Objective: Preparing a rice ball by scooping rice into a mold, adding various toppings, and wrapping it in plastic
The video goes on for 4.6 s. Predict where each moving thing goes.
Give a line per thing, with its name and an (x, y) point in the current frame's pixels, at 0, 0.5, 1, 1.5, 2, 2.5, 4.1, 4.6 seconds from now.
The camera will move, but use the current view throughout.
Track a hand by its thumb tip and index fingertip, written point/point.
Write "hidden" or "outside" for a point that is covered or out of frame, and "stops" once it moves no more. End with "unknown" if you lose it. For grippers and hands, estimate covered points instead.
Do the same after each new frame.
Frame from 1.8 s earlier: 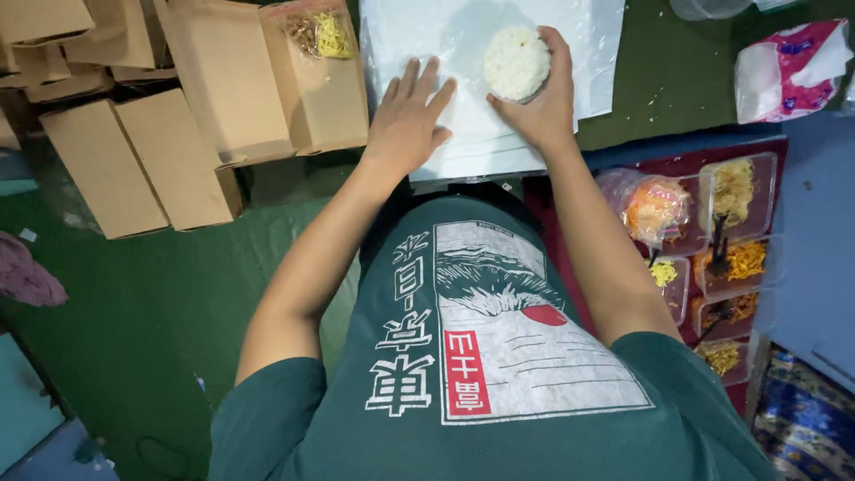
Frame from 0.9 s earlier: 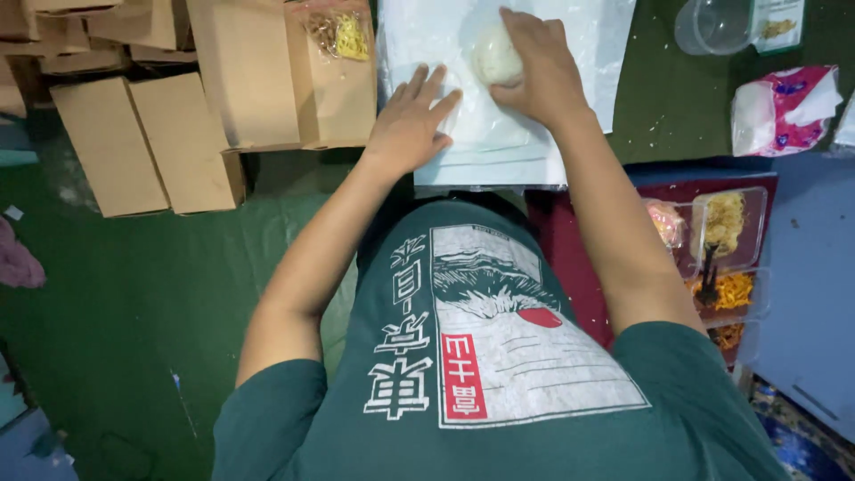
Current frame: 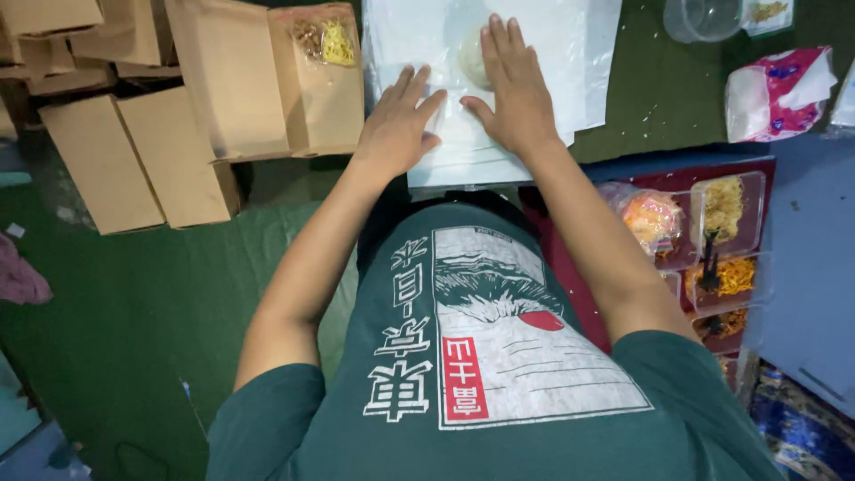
clear plastic cup mold: (481, 57) (486, 53) (480, 52) (485, 48) (677, 75) (683, 99) (671, 109) (671, 109)
white wrapping sheet: (457, 67) (457, 67) (457, 67) (457, 67) (457, 67) (457, 67) (502, 37) (527, 73)
left hand: (432, 141)/(442, 94) (432, 142)/(440, 94) (433, 142)/(440, 95) (446, 128)/(439, 86) (449, 137)/(452, 100) (451, 163)/(452, 128) (417, 58)/(415, 62) (479, 81)/(486, 36)
right hand: (463, 95)/(486, 30) (463, 88)/(501, 16) (468, 84)/(500, 19) (467, 83)/(510, 10) (708, 82)/(647, 55) (704, 120)/(634, 107) (550, 14)/(554, 9) (547, 53)/(545, 56)

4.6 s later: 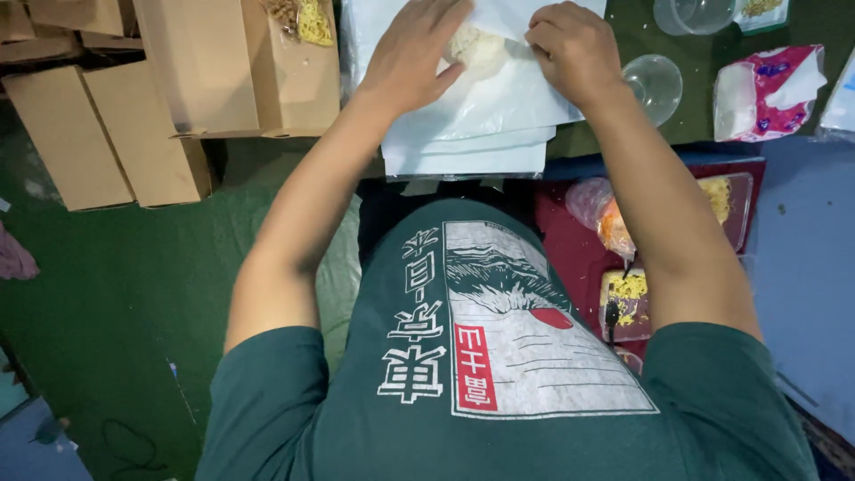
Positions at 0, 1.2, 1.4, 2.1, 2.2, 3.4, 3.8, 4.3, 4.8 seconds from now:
white wrapping sheet: (492, 47) (458, 69) (462, 64) (478, 44) (481, 42) (464, 44) (455, 40) (452, 43) (450, 45)
left hand: (462, 62)/(469, 13) (448, 122)/(436, 131) (455, 107)/(447, 111) (463, 49)/(463, 20) (477, 43)/(468, 30) (459, 13)/(453, 16) (442, 37)/(419, 12) (435, 33)/(428, 26) (434, 37)/(412, 28)
right hand: (536, 35)/(533, 38) (497, 55)/(486, 34) (493, 55)/(482, 31) (497, 28)/(496, 38) (492, 29)/(493, 31) (447, 84)/(470, 12) (449, 84)/(472, 12) (455, 94)/(475, 23) (453, 91)/(474, 21)

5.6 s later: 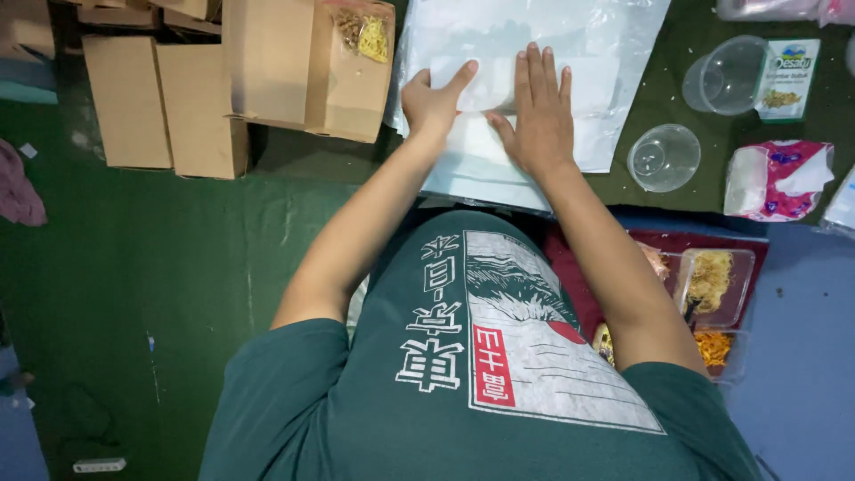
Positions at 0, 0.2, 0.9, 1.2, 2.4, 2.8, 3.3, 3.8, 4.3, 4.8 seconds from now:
white wrapping sheet: (492, 84) (493, 84) (493, 77) (495, 74) (529, 83) (535, 85) (542, 87) (552, 90) (551, 93) (532, 96)
left hand: (473, 66)/(437, 74) (474, 89)/(461, 90) (474, 76)/(461, 78) (486, 81)/(467, 85) (503, 91)/(521, 68) (515, 84)/(523, 78) (524, 102)/(534, 89) (524, 103)/(527, 105) (535, 107)/(546, 92) (529, 119)/(532, 110)
right hand: (488, 113)/(522, 55) (489, 113)/(524, 55) (489, 120)/(497, 79) (489, 120)/(494, 77) (539, 74)/(554, 40) (533, 55)/(532, 58) (541, 48)/(542, 52) (562, 88)/(584, 90) (558, 74)/(572, 81) (541, 76)/(555, 80)

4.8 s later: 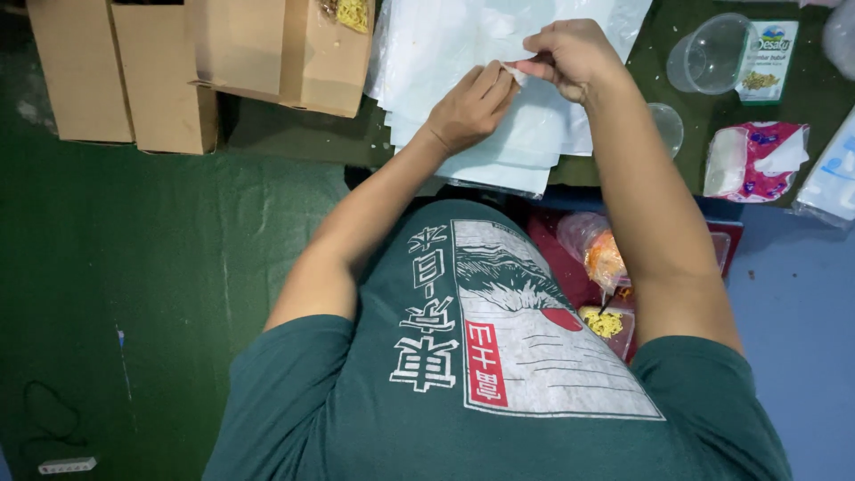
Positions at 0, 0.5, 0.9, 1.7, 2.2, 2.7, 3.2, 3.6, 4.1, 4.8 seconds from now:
white wrapping sheet: (513, 61) (504, 55) (505, 43) (504, 37) (501, 49) (505, 46) (504, 49) (503, 50) (508, 50) (491, 45)
left hand: (510, 86)/(513, 76) (500, 38)/(489, 12) (501, 17)/(489, 25) (490, 15)/(491, 21) (489, 58)/(493, 22) (485, 57)/(489, 22) (489, 52)/(470, 25) (504, 45)/(477, 23) (508, 54)/(482, 17) (496, 38)/(468, 12)
right hand: (523, 42)/(537, 46) (514, 59)/(506, 46) (498, 69)/(497, 41) (487, 87)/(489, 51) (485, 68)/(512, 14) (497, 81)/(534, 18) (518, 41)/(515, 37) (511, 44)/(529, 30) (555, 28)/(522, 23) (532, 42)/(524, 20)

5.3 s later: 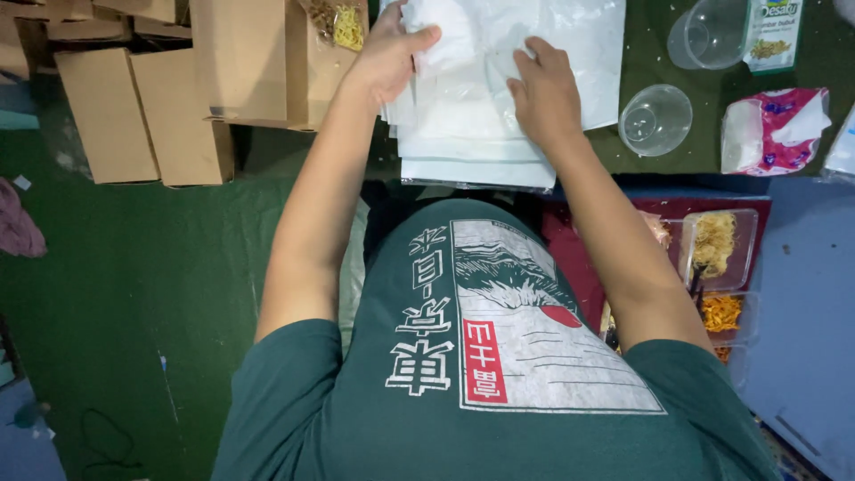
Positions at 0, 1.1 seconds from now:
white wrapping sheet: (441, 29) (455, 61)
left hand: (440, 34)/(425, 1) (454, 61)/(432, 22)
right hand: (514, 79)/(520, 52) (454, 57)/(464, 56)

